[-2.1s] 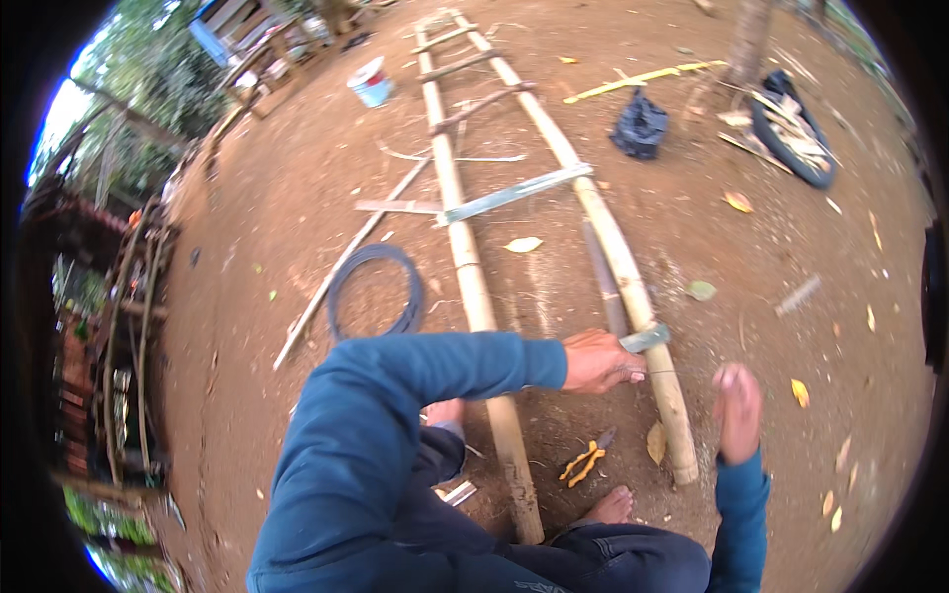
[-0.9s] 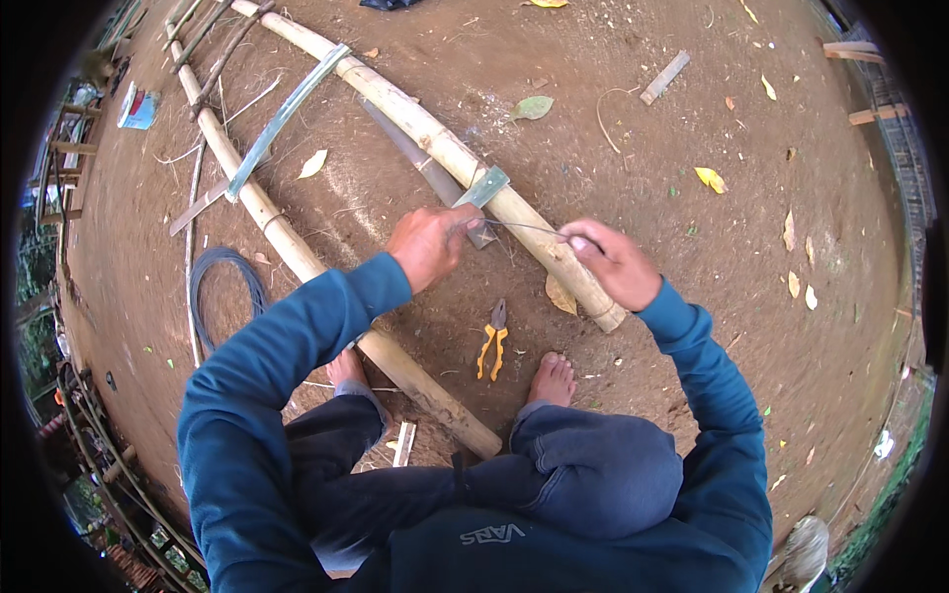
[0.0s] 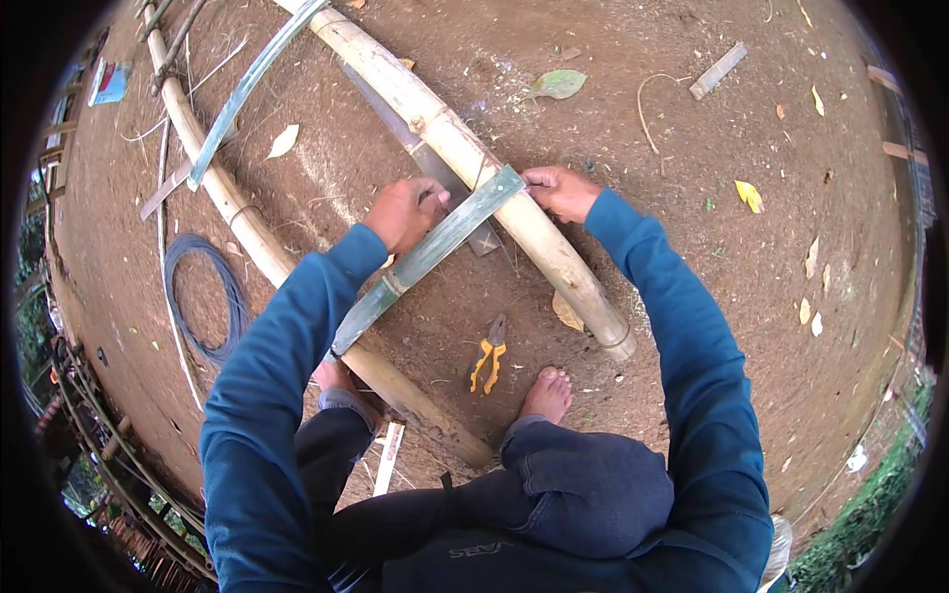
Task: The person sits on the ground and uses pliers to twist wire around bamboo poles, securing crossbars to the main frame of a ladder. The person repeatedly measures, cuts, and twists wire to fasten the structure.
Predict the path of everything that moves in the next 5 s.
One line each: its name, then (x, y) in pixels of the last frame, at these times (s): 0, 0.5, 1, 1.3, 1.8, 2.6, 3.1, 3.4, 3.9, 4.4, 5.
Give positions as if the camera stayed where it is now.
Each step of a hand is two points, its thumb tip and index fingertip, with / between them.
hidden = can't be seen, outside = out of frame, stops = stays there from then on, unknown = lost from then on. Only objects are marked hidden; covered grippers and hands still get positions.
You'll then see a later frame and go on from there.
short piece of thin wire: (489, 184) (515, 179) (518, 188) (498, 178) (505, 192) (485, 193) (524, 204) (503, 169) (506, 198) stops
left hand: (446, 197)/(441, 199) (481, 179)/(479, 177) (502, 196)/(506, 177) (507, 196)/(505, 175) (489, 173)/(496, 181) (520, 234)/(519, 220) (497, 200)/(493, 183) (503, 190)/(492, 192) (505, 202)/(524, 204) (505, 201)/(523, 207) (496, 192)/(503, 190)
right hand: (529, 193)/(523, 199) (559, 196)/(567, 203) (550, 198)/(561, 198) (508, 187)/(529, 183) (514, 213)/(525, 208) (468, 168)/(493, 166) (540, 214)/(531, 234) (519, 169)/(533, 180) (512, 256)/(510, 246) (561, 198)/(508, 224) (514, 200)/(508, 215)

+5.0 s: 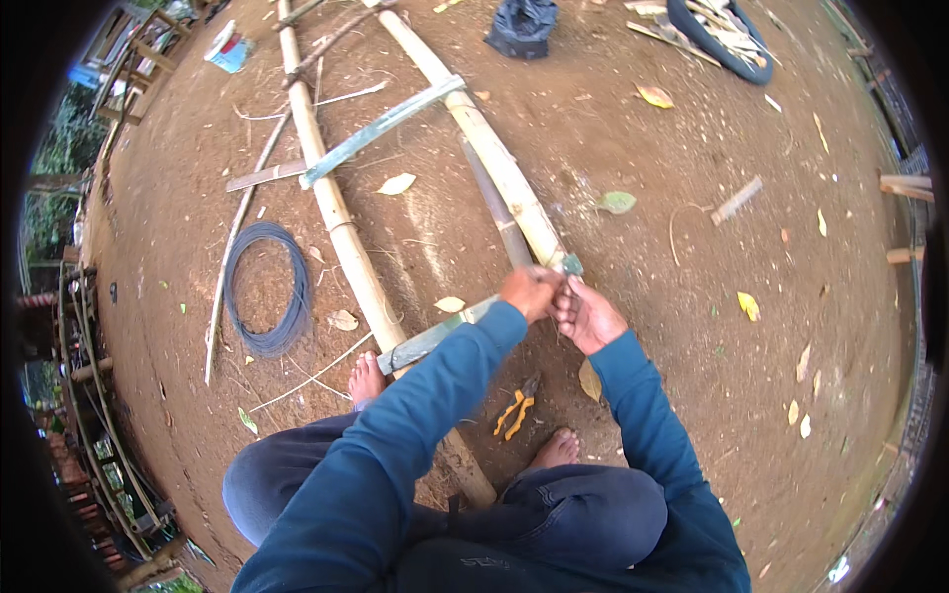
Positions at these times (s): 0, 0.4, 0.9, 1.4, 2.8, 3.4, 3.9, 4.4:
right hand: (567, 278)/(560, 289) (575, 299)/(576, 296) (575, 280)/(575, 279) (597, 292)/(592, 282) (561, 295)/(567, 292) (573, 270)/(553, 278) (597, 288)/(603, 294) (563, 291)/(558, 280)

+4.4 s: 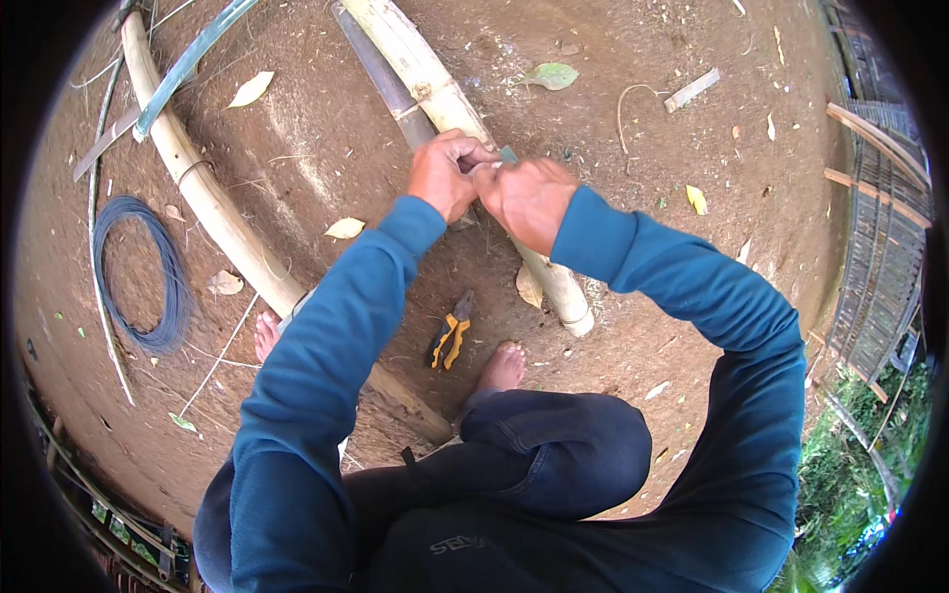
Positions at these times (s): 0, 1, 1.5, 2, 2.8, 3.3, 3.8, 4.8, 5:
yellow-handled pliers: (454, 328) (460, 329) (545, 268) (530, 227) stops
left hand: (496, 167)/(493, 163) (458, 316)/(445, 311) (526, 253)/(541, 268) (518, 229)/(539, 233) (519, 239)/(533, 236) (518, 234)/(535, 232) (520, 238)/(531, 236) (516, 239)/(523, 232) (517, 241)/(523, 238)
right hand: (506, 198)/(497, 182) (463, 333)/(476, 328) (547, 265)/(542, 266) (537, 226)/(531, 227) stops

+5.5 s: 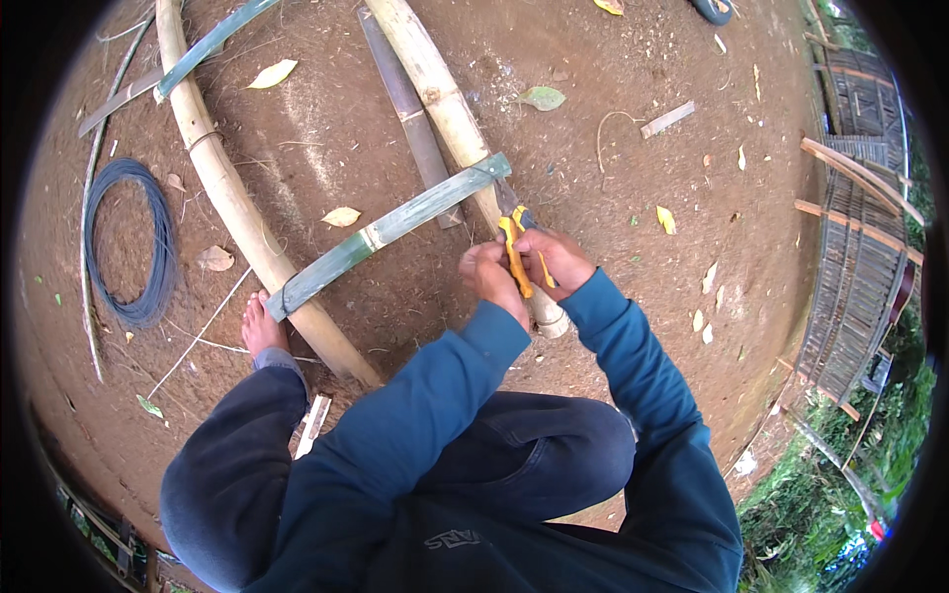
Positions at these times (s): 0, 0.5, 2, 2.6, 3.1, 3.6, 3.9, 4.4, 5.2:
yellow-handled pliers: (517, 233) (523, 200) (520, 237) (523, 233) (502, 233) (464, 221) (504, 213) (501, 239) (513, 241)
left hand: (485, 242)/(493, 240) (545, 182)/(555, 205) (525, 201)/(544, 235) (530, 190)/(544, 221) (502, 195)/(528, 231) (433, 232)/(420, 248) (535, 215)/(508, 231) (512, 218)/(526, 237) (515, 209)/(539, 232)
right hand: (520, 238)/(504, 240) (539, 245)/(561, 219) (528, 248)/(496, 267) (526, 276)/(533, 258) (497, 243)/(483, 262) (436, 226)/(417, 236) (496, 262)/(504, 242) (517, 248)/(481, 243) (523, 259)/(503, 256)

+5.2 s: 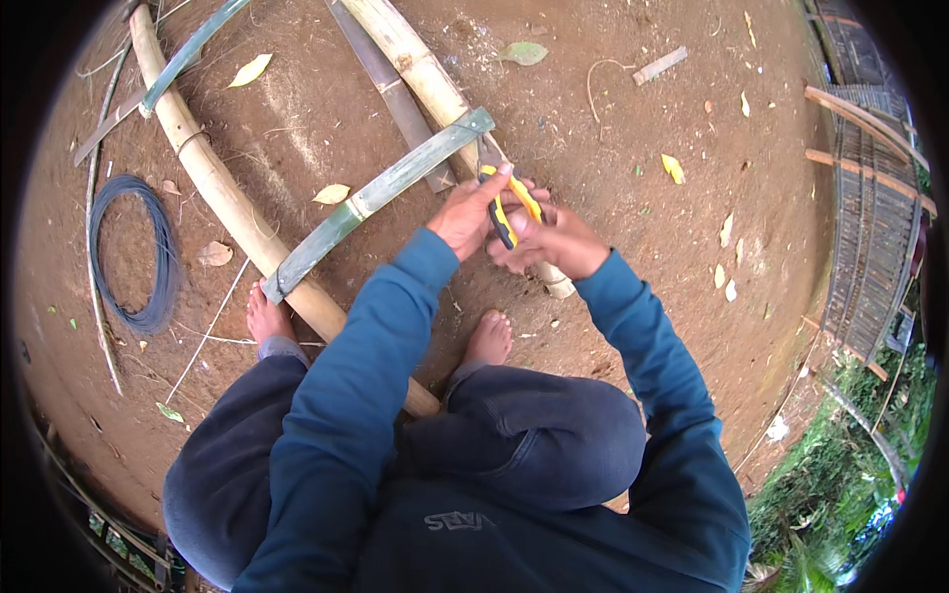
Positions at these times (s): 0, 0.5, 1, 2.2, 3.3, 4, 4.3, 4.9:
yellow-handled pliers: (504, 193) (473, 189) (443, 182) (408, 240) stops
short piece of thin wire: (473, 129) (473, 129) (473, 129) (484, 156) (473, 126) (458, 117) (440, 121) (457, 122)
left hand: (504, 161)/(534, 184) (459, 169)/(489, 197) (407, 188)/(390, 209) (410, 240)/(408, 252) (457, 138)/(458, 118) (441, 130)/(445, 111) (431, 125)/(435, 109) (454, 110)/(438, 117)
right hand: (516, 210)/(499, 213) (462, 208)/(447, 216) (410, 207)/(402, 207) (512, 169)/(537, 181) (499, 135)/(485, 127) (470, 104)/(480, 102) (458, 114)/(462, 115) (436, 143)/(444, 135)

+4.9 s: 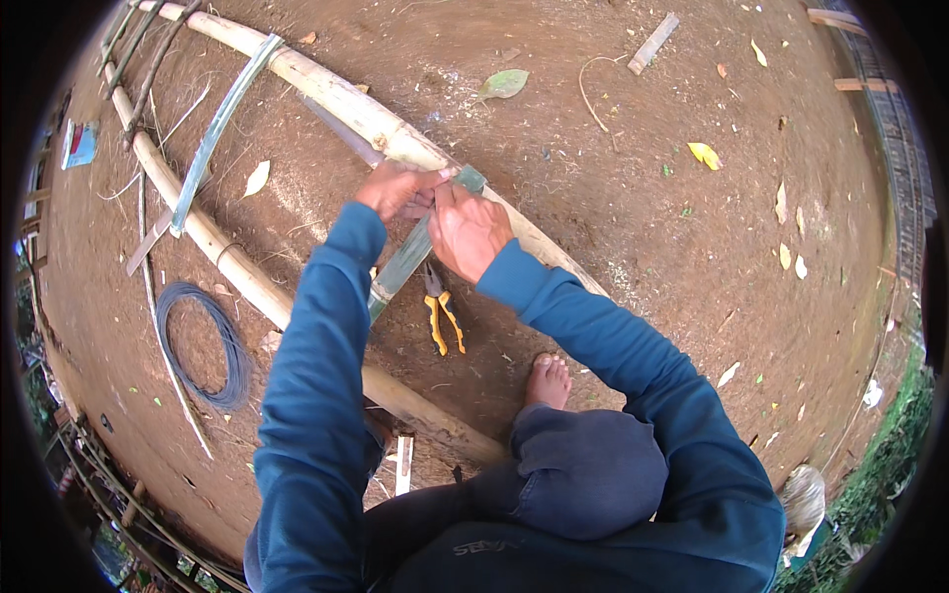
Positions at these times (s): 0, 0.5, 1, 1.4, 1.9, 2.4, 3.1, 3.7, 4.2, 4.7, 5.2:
short piece of thin wire: (457, 182) (455, 181) (457, 188) (454, 191) (452, 191) (449, 187) (441, 187) stops
left hand: (448, 172)/(441, 180) (437, 182)/(436, 182) (426, 187)/(417, 183) (435, 191)/(425, 195) (420, 187)/(415, 189) (422, 185)/(415, 185) (423, 187)/(415, 189) (417, 191)/(406, 198) (435, 202)/(420, 200) (440, 213)/(423, 206) (432, 218)/(422, 195)
right hand: (438, 212)/(445, 201) (456, 224)/(446, 186) (505, 221)/(489, 222) (482, 247)/(469, 247) (511, 230)/(499, 230) (494, 180)/(490, 170) (448, 218)/(430, 211) (444, 205)/(425, 199) (436, 203)/(423, 203) (433, 207)/(423, 207) (430, 210)/(425, 205)

